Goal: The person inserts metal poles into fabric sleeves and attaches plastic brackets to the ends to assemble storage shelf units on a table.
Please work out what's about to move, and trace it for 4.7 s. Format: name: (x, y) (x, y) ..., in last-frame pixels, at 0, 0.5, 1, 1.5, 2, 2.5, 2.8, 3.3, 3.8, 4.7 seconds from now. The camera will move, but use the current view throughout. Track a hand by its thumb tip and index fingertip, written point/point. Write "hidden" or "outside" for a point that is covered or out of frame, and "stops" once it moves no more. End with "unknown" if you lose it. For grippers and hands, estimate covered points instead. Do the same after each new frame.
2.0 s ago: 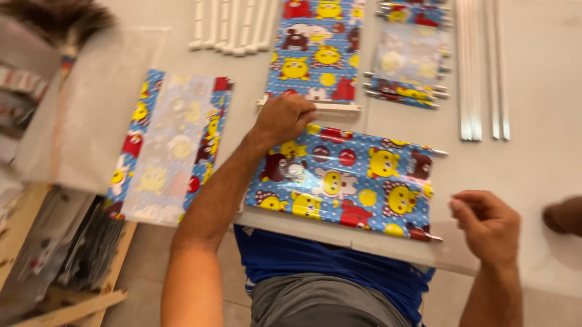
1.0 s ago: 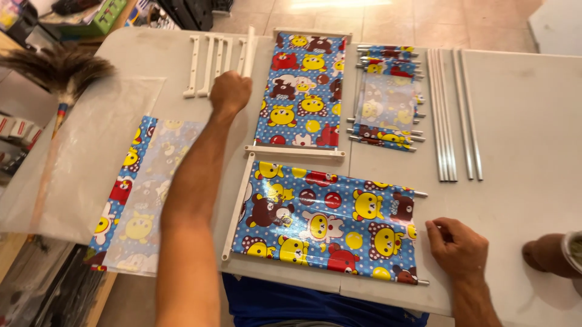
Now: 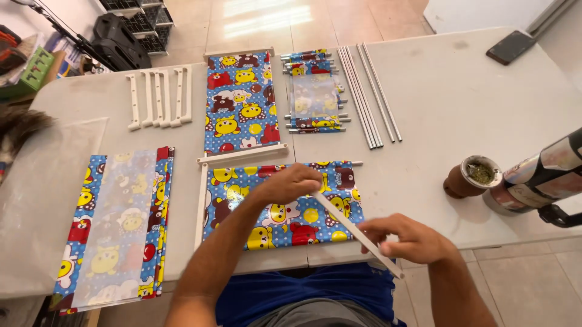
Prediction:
white plastic bracket: (353, 228) (396, 199) (398, 203) (392, 205) (385, 206) (389, 207) (386, 208) (383, 207) (375, 209) (369, 191)
left hand: (316, 184)/(323, 193) (346, 171)/(343, 161) (356, 165)/(351, 164) (360, 162)/(356, 163) (361, 164)/(357, 165) (359, 165)/(358, 167) (358, 166)/(358, 168) (356, 166)/(357, 169) (356, 172)/(355, 170) (366, 237)/(369, 232)
right hand: (377, 249)/(349, 225) (389, 173)/(386, 161) (392, 169)/(384, 159) (383, 173)/(379, 155) (382, 173)/(378, 154) (380, 173)/(377, 154) (378, 174)/(375, 153) (374, 176)/(372, 154) (369, 178)/(369, 154) (380, 242)/(386, 226)

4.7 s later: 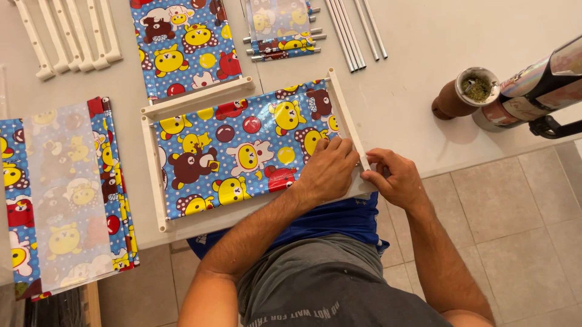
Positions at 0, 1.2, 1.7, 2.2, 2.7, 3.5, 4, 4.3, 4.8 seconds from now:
blue cartoon fabric shelf panel with poles: (250, 148) (247, 154) (244, 156) (244, 160) (246, 160) (250, 158) (250, 155) (252, 154) (257, 149)
left hand: (347, 170)/(350, 164) (357, 165)/(349, 165) (366, 170)/(350, 165) (368, 168)/(352, 165) (365, 167)/(354, 164) (366, 163)/(354, 166) (313, 191)/(311, 173) (135, 222)/(125, 196) (105, 213)/(124, 166)
right hand: (362, 173)/(368, 155) (365, 177)/(368, 158) (364, 176)/(367, 157) (366, 174)/(369, 157) (368, 174)/(371, 155) (365, 174)/(368, 160) (364, 169)/(369, 155) (394, 111)/(375, 99) (420, 112)/(378, 89)

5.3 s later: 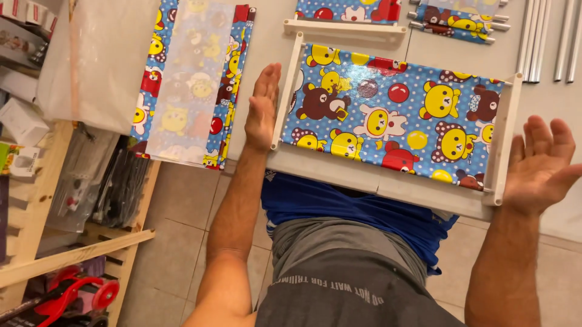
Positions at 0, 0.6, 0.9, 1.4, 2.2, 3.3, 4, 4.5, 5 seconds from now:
white plastic bracket: (506, 138) (513, 140) (513, 140) (518, 143) (499, 161) (503, 156) (494, 165) (502, 158) (496, 165)
blue cartoon fabric shelf panel with poles: (387, 114) (394, 112) (394, 113) (398, 116) (379, 132) (381, 131) (376, 140) (381, 134) (384, 122)
left hand: (252, 99)/(273, 66) (263, 100)/(283, 67) (266, 101)/(283, 68) (279, 57)/(291, 54) (274, 27)/(314, 26) (289, 27)/(324, 27) (343, 78)/(335, 72) (375, 73)/(355, 88) (383, 56)/(369, 65)
right hand: (581, 167)/(557, 124) outside/(560, 116) outside/(558, 116) outside/(580, 101) outside/(524, 49) (573, 77)/(521, 44) (500, 120)/(509, 115) (507, 114)/(511, 109) (500, 100)/(522, 86)

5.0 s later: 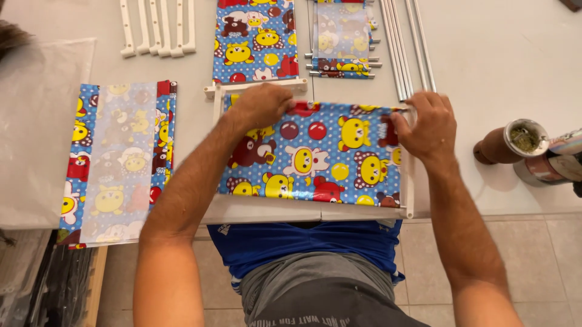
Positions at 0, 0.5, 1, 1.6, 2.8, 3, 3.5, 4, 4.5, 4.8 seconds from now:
white plastic bracket: (409, 163) (348, 126) (313, 133) (321, 142) (323, 138) (322, 141) (325, 135) (325, 127) (321, 122) (258, 82)
blue cartoon fabric shelf panel with poles: (314, 151) (340, 36) (333, 42) (335, 39) (336, 38) (336, 40) (340, 44) (338, 43) (343, 33) outside
left hand: (294, 99)/(286, 108) (172, 55)/(129, 1) outside outside outside/(267, 3) outside/(268, 12) (281, 76)/(272, 88) (285, 108)/(275, 117) (279, 105)/(272, 114) (194, 45)/(208, 54)
right hand: (392, 113)/(403, 100) (406, 71)/(411, 79) outside outside outside/(425, 3) outside/(425, 6) (412, 39)/(405, 61) (364, 99)/(373, 106) (364, 105)/(369, 110) (389, 95)/(393, 82)

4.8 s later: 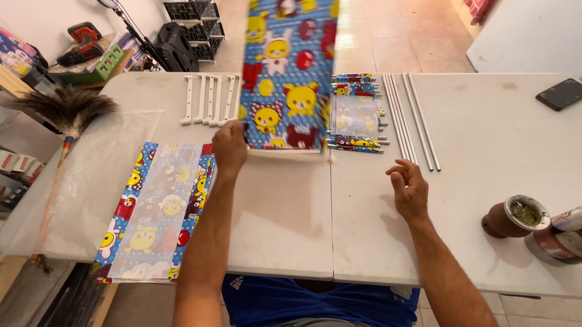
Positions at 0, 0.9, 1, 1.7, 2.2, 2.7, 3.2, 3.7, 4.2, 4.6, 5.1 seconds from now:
white plastic bracket: (286, 154) (267, 144) stops
blue cartoon fabric shelf panel with poles: (289, 50) (277, 98) stops
blue cartoon fabric sleeve with white backing: (159, 209) (159, 209) (159, 209) (159, 209) (159, 209) (144, 200) (138, 168) (278, 212) (293, 219) (290, 222) (284, 229)
long silver metal pole: (394, 121) (394, 121) (394, 121) (394, 121) (394, 121) (394, 121) (394, 121) (394, 121) (394, 121) (388, 130) (389, 138)
left hand: (242, 125)/(250, 132) (260, 131)/(253, 129) (241, 122)/(239, 123) (345, 148)/(338, 150) (200, 153)/(187, 147) (192, 172)/(190, 168) (143, 170)/(147, 171) (271, 175)/(271, 179) (323, 270)/(317, 264) (306, 251)/(309, 220) (340, 193)/(339, 184)
right hand: (393, 172)/(396, 163) (381, 178)/(385, 168) (382, 180)/(384, 171) (373, 196)/(375, 197) (355, 193)/(359, 195) (356, 184)/(361, 183) (357, 186)/(361, 184) (367, 189)/(367, 184) (394, 172)/(396, 168) (402, 184)/(405, 181) (398, 190)/(402, 188)

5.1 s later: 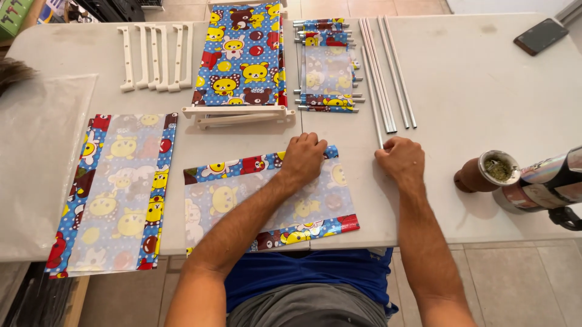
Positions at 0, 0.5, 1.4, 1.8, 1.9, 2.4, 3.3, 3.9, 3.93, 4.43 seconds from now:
blue cartoon fabric sleeve with white backing: (268, 203) (257, 202) (247, 203) (244, 202) (244, 204) (244, 205) (243, 202) (240, 188) (235, 187) (241, 180)
long silver metal pole: (372, 94) (409, 39) (373, 115) (387, 128) (388, 130) (392, 129) (395, 132) (312, 141) (312, 138) (270, 138)
left hand: (323, 159)/(322, 148) (316, 166)/(332, 151) (294, 149)/(296, 149) (287, 155)/(289, 152) (288, 156)/(291, 151) (290, 157)/(292, 152) (317, 154)/(313, 152) (323, 140)/(319, 140) (320, 139)/(315, 138) (323, 132)/(321, 134)
right hand: (382, 150)/(385, 148) (396, 127)/(391, 129) (381, 119)/(376, 114) (375, 129)/(385, 133) (373, 131)/(385, 133) (376, 131)/(389, 132) (354, 136)/(373, 135) (382, 116)/(391, 125) (388, 113)/(397, 122) (354, 114)/(348, 114)

